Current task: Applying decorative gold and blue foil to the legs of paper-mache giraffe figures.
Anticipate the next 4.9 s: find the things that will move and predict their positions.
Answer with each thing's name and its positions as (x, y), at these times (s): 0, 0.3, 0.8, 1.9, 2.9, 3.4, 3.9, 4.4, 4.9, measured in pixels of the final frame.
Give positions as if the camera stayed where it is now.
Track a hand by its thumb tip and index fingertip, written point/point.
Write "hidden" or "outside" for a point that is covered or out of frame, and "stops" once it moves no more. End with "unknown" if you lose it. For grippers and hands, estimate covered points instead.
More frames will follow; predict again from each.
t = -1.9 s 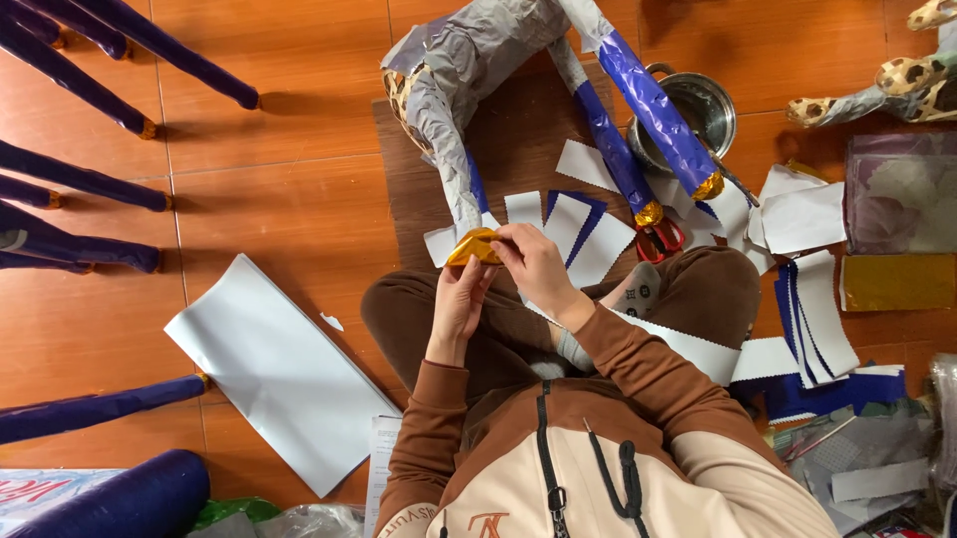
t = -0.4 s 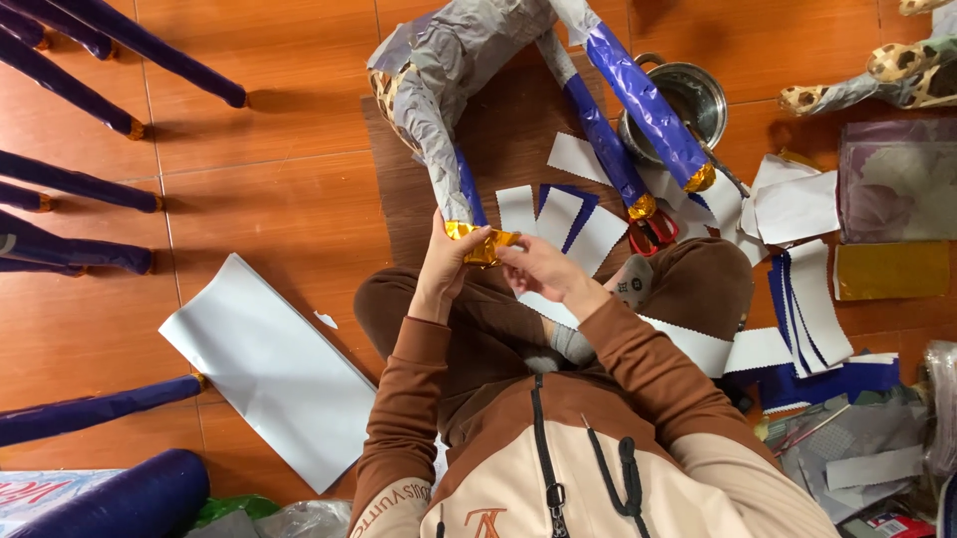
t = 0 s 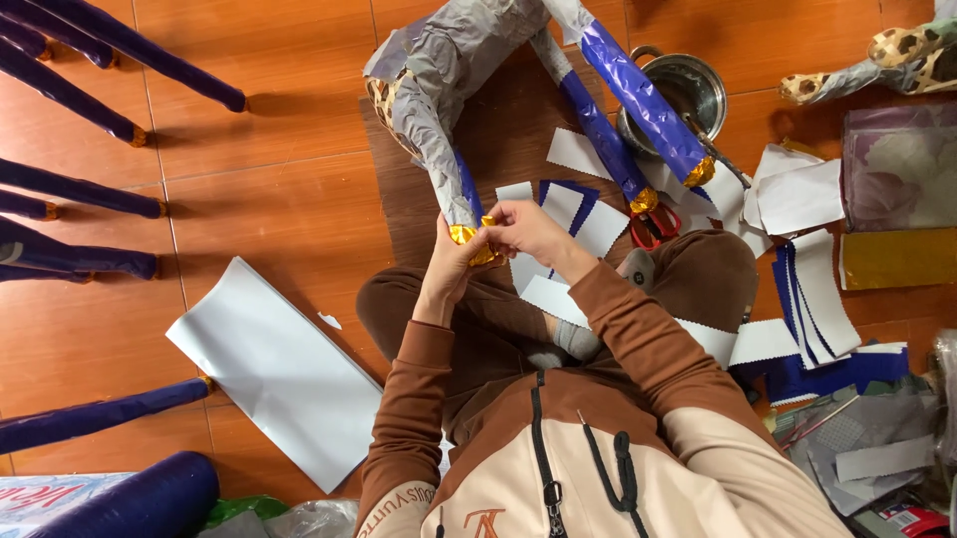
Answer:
paper-mache giraffe with grey body and blue legs: (461, 57) (460, 56) (453, 56) (441, 59) (445, 48) (448, 61) (456, 56) stops
gold foil piece: (476, 241) (473, 244) (454, 226) (440, 265) (449, 242) (464, 252) (476, 260) (476, 257) (484, 257)
long blue foil strip with white backing: (695, 338) (695, 338) (695, 338) (718, 93) (569, 184) (568, 229) (565, 222) (545, 217) (550, 220)
left hand: (491, 229)/(448, 200) (485, 223)/(457, 201) (484, 224)/(466, 208) (438, 235)/(429, 228) (400, 198)/(391, 202) (445, 245)/(434, 240) (452, 241)/(433, 218) (443, 231)/(429, 217) (477, 225)/(447, 217)
right hand: (477, 233)/(487, 229) (477, 226)/(476, 216) (444, 227)/(441, 173) (688, 65)/(695, 66) (587, 191)/(563, 178) (453, 266)/(431, 224) (500, 234)/(490, 263) (484, 223)/(489, 224) (487, 226)/(492, 227)

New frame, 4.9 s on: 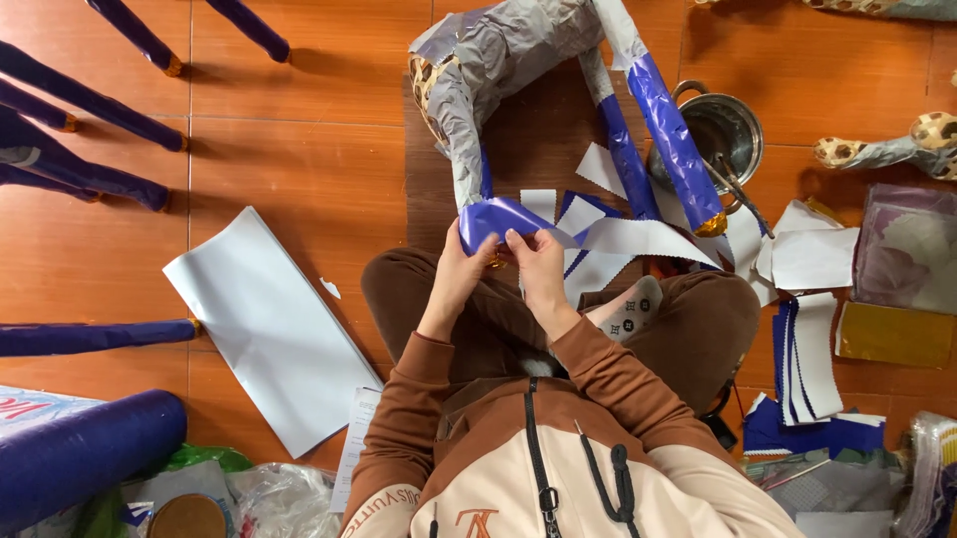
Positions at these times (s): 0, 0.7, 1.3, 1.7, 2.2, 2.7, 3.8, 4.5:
paper-mache giraffe with grey body and blue legs: (501, 52) (513, 57) (510, 49) (503, 63) (486, 67) (511, 70) (505, 52) (492, 64)
long blue foil strip with white backing: (576, 239) (594, 222) (487, 238) (434, 196) (429, 216) (490, 168) (524, 192) (348, 138)
left hand: (496, 228)/(465, 214) (472, 224)/(479, 214) (473, 245)/(423, 216) (387, 217)/(355, 212) (403, 198)/(408, 192) (514, 224)/(473, 175) (509, 230)/(467, 198) (417, 129)/(380, 107)
right hand: (504, 230)/(509, 232) (477, 209)/(495, 196) (472, 219)/(475, 206) (466, 221)/(472, 211) (450, 222)/(469, 190) (495, 208)/(509, 207) (462, 204)/(481, 216) (457, 229)/(488, 171)

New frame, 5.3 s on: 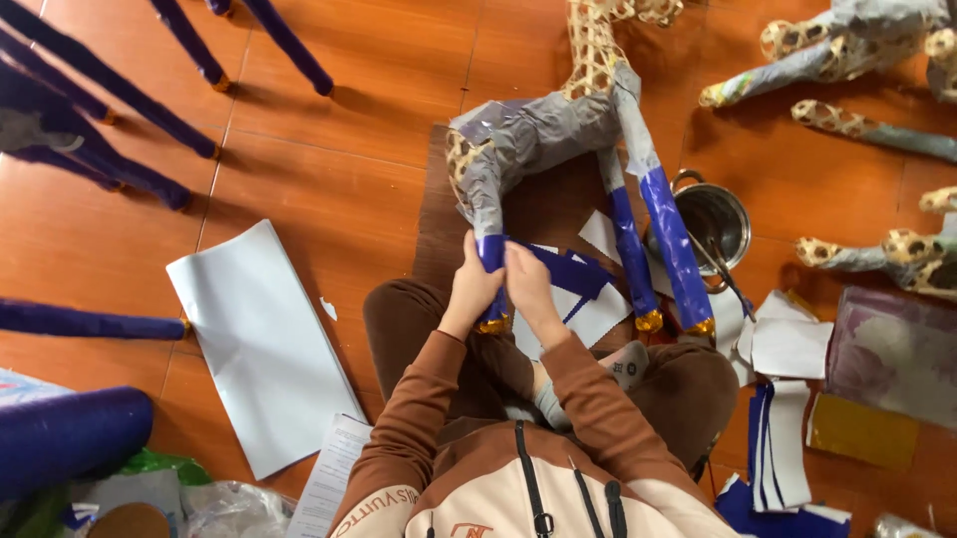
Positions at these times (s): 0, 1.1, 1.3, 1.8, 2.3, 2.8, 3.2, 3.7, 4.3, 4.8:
paper-mache giraffe with grey body and blue legs: (531, 134) (499, 161) (505, 162) (536, 143) (538, 147) (539, 144) (537, 148) (546, 148) (546, 147) (557, 143)
gold foil piece: (493, 324) (479, 343) (489, 340) (499, 344) (493, 344) (486, 340) (495, 335) (506, 337) stops
long blue foil strip with white backing: (523, 266) (437, 158) (515, 206) (520, 239) (522, 239) (504, 241) (510, 244) (524, 247) (502, 257) (501, 195)
left hand: (509, 270)/(471, 230) (486, 188)/(466, 145) (530, 249)/(497, 186) (514, 254)/(495, 237) (512, 257)/(475, 231) (515, 258)/(491, 237) (516, 260)/(486, 240) (517, 266)/(501, 242) (531, 271)/(496, 237) (501, 174)/(482, 126)
right hand: (507, 247)/(501, 248) (459, 271)/(475, 237) (506, 254)/(507, 248) (540, 236)/(549, 246) (538, 245)/(533, 238) (484, 311)/(499, 291) (520, 258)/(509, 269) (554, 251)/(560, 266) (489, 231)/(494, 240) (488, 243)/(510, 206)

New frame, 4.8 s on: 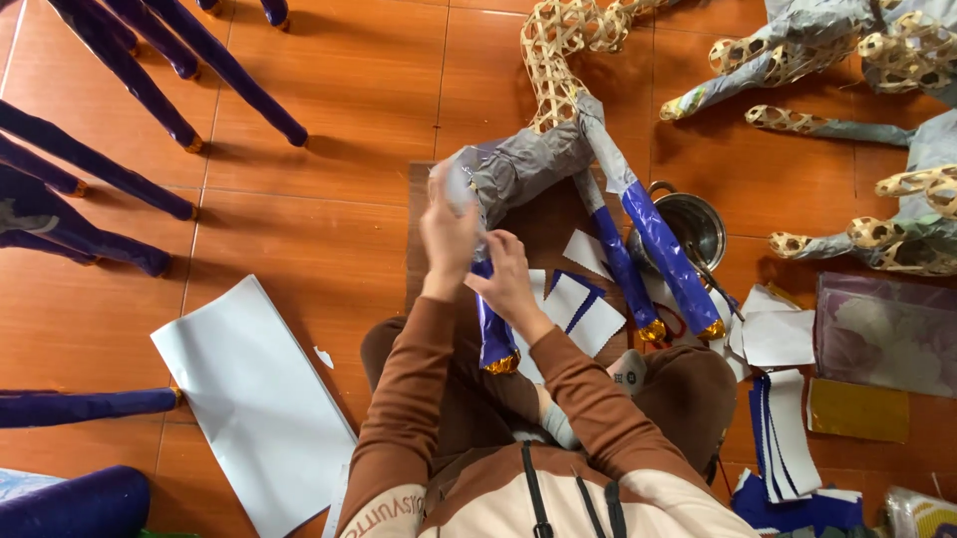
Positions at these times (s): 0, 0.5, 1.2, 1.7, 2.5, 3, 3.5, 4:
paper-mache giraffe with grey body and blue legs: (520, 167) (509, 170) (514, 178) (521, 178) (521, 177) (516, 180) (500, 173) (491, 170)
gold foil piece: (502, 363) (502, 367) (503, 366) (519, 371) (522, 369) (516, 374) (500, 356) (500, 352)
long blue foil strip with white backing: (473, 224) (499, 226) (486, 258) (524, 242) (499, 270) (496, 283) (481, 274) (475, 270)
left hand: (470, 204)/(444, 161) (479, 248)/(482, 257) (506, 263)/(490, 263) (511, 271)/(508, 276) (511, 275)/(469, 258) (458, 241)/(468, 253) (447, 233)/(450, 230) (448, 223)/(458, 221)
right hand: (466, 272)/(483, 233) (497, 240)/(507, 240) (504, 265)/(498, 273) (532, 232)/(550, 252) (470, 238)/(495, 225) (473, 268)/(499, 250) (467, 300)/(483, 270) (461, 301)/(473, 268)

